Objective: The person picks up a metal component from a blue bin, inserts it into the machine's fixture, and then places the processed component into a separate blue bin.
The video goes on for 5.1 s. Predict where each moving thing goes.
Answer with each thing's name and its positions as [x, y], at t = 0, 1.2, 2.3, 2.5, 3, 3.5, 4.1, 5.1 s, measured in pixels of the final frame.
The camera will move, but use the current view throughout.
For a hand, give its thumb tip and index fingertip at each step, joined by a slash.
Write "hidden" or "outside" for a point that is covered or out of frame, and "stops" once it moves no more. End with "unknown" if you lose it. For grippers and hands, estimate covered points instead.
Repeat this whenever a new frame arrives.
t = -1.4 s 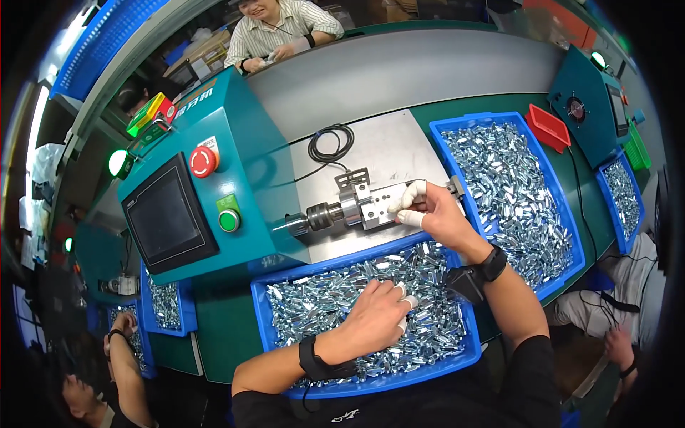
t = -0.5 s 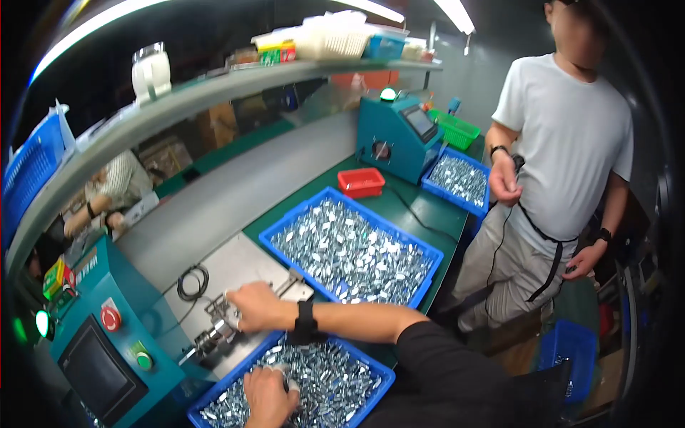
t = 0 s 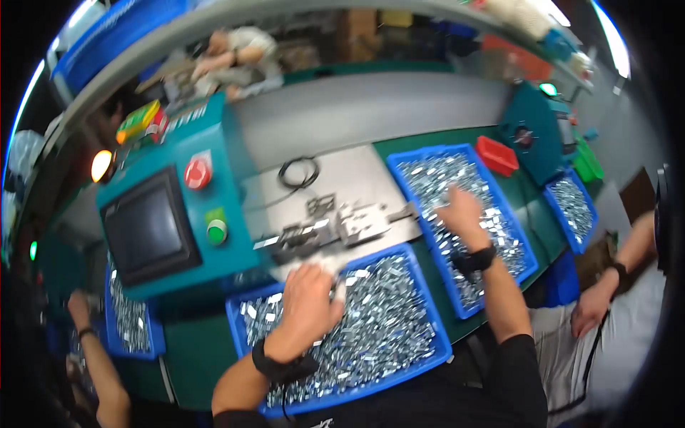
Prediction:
sliding metal fixture block: [363, 224] [363, 224] [352, 227] [345, 232] [345, 232] [343, 232] [350, 228] [353, 229]
left hand: [338, 290]/[339, 268] [313, 240]/[327, 226] [360, 284]/[361, 272] [373, 323]/[377, 313] [372, 326]/[374, 315] [381, 324]/[380, 314] [368, 311]/[369, 302] [332, 236]/[337, 225]
right hand: [428, 208]/[445, 198] [403, 210]/[406, 201] [379, 220]/[370, 226] [362, 261]/[356, 265] [377, 211]/[370, 214] [354, 224]/[354, 203] [349, 224]/[344, 200] [396, 213]/[410, 220]

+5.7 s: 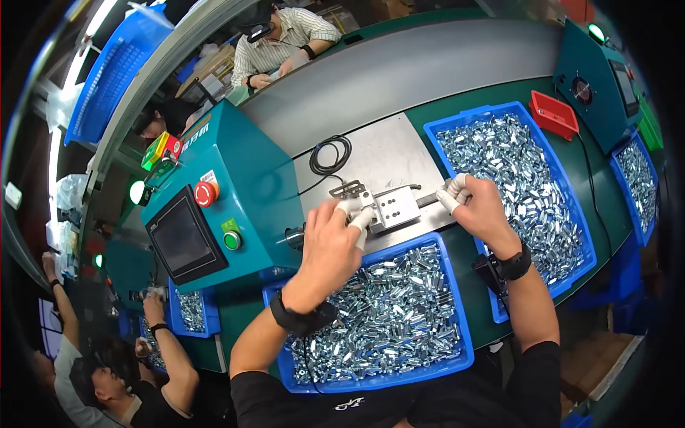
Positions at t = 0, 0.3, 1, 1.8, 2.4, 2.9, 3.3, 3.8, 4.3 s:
sliding metal fixture block: [393, 208] [393, 208] [377, 214] [380, 216] [378, 205] [392, 208] stops
left hand: [359, 232]/[371, 215] [395, 302]/[393, 287] [388, 313]/[390, 306] [372, 319]/[378, 310] [369, 311]/[363, 305] [367, 284]/[368, 272] [350, 243]/[348, 228] [353, 214]/[364, 202] [389, 301]/[386, 292]
right hand: [442, 194]/[452, 199] [408, 238]/[416, 227] [383, 256]/[397, 241] [397, 223]/[408, 224] [374, 208]/[376, 188] [469, 187]/[480, 181] [440, 186]/[449, 183] [438, 198]/[441, 195] [428, 217]/[425, 204]

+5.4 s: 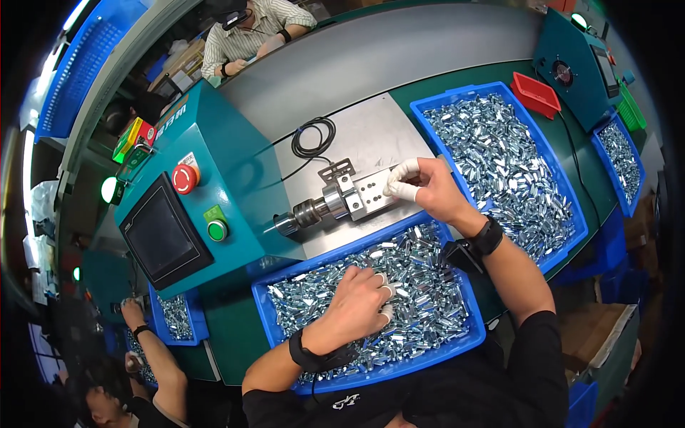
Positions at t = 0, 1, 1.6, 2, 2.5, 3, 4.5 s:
sliding metal fixture block: [367, 194] [364, 186] [388, 187] [388, 187] [388, 187] [376, 190] [386, 186]
left hand: [388, 308]/[386, 299] [375, 278]/[383, 255] [372, 265]/[375, 252] [352, 201]/[359, 187] [349, 209]/[363, 189] [395, 296]/[399, 288] [422, 284]/[422, 280]
right hand: [391, 189]/[389, 185] [362, 190]/[358, 162] [478, 145]/[497, 149] [452, 145]/[457, 148] [448, 152]/[451, 152] [385, 236]/[381, 220] [398, 168]/[390, 152]

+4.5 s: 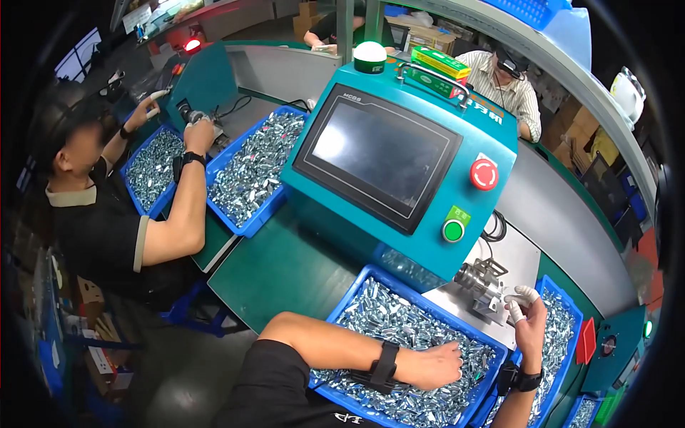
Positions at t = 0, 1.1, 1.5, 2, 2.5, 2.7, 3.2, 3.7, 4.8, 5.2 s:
sliding metal fixture block: [500, 303] [500, 303] [500, 303] [500, 303] [500, 303] [500, 303] [489, 299] [486, 298] [486, 285] [490, 299]
left hand: [438, 376]/[440, 373] [459, 332]/[475, 329] [488, 293]/[506, 286] [483, 286]/[494, 285] [448, 355]/[461, 346] [425, 366]/[433, 357] [423, 363]/[431, 357] [431, 363]/[438, 354] [425, 365]/[435, 360] [422, 361]/[430, 358]
right hand: [511, 302]/[516, 288] [527, 334]/[532, 335] [535, 338]/[539, 337] [532, 338]/[534, 335] [528, 337]/[531, 332] [480, 337]/[489, 319] [465, 334]/[469, 323] [500, 315]/[503, 308] [489, 283]/[501, 272] [529, 313]/[534, 313]

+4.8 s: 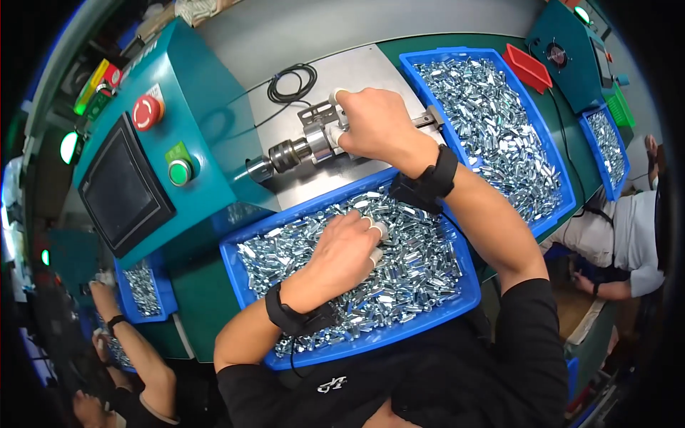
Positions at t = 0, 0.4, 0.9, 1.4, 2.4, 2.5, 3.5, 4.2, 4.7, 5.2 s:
sliding metal fixture block: [345, 128] [365, 133] [365, 133] [365, 133] [355, 138] [356, 138] [358, 137] [377, 130] stops
left hand: [376, 250]/[379, 237] [369, 250]/[371, 241] [325, 138]/[334, 122] [320, 142]/[341, 120] [385, 262]/[387, 257] [385, 262]/[388, 257] [384, 263]/[384, 254] [353, 234]/[363, 219] [331, 145]/[335, 128] [334, 137]/[343, 122]
right hand: [339, 126]/[340, 104] [416, 101]/[426, 95] [478, 100]/[491, 99] [472, 107]/[477, 102] [378, 199]/[366, 181] [378, 191]/[367, 173] [370, 131]/[374, 111] [428, 111]/[434, 96] [447, 93]/[458, 100] [440, 103]/[442, 107]

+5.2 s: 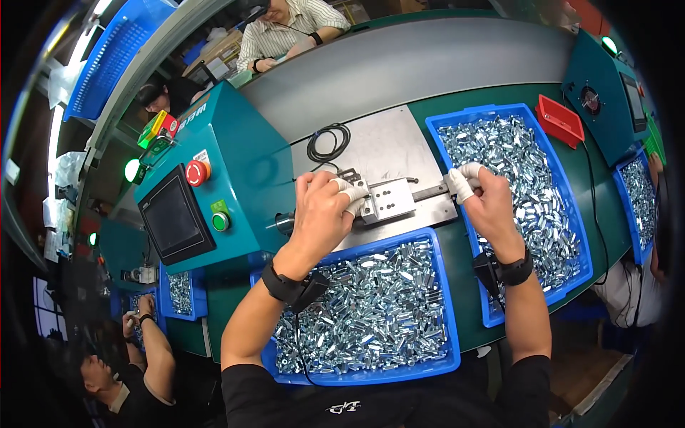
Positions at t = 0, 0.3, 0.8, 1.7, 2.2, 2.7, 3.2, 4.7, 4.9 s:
sliding metal fixture block: [389, 200] [389, 200] [363, 204] [358, 209] [357, 193] [387, 200] [387, 200] [364, 208] [369, 204]
left hand: [353, 202]/[361, 190] [358, 228]/[366, 213] [381, 307]/[383, 299] [370, 304]/[367, 297] [368, 301]/[374, 293] [371, 273]/[381, 260] [357, 198]/[364, 187] [381, 312]/[381, 304] [382, 312]/[381, 306]
right hand: [451, 175]/[456, 178] [428, 198]/[428, 194] [387, 271]/[360, 239] [359, 199]/[371, 186] [362, 193]/[364, 178] [499, 174]/[512, 179] [486, 181]/[492, 184] [350, 238]/[349, 219] [355, 223]/[359, 209]

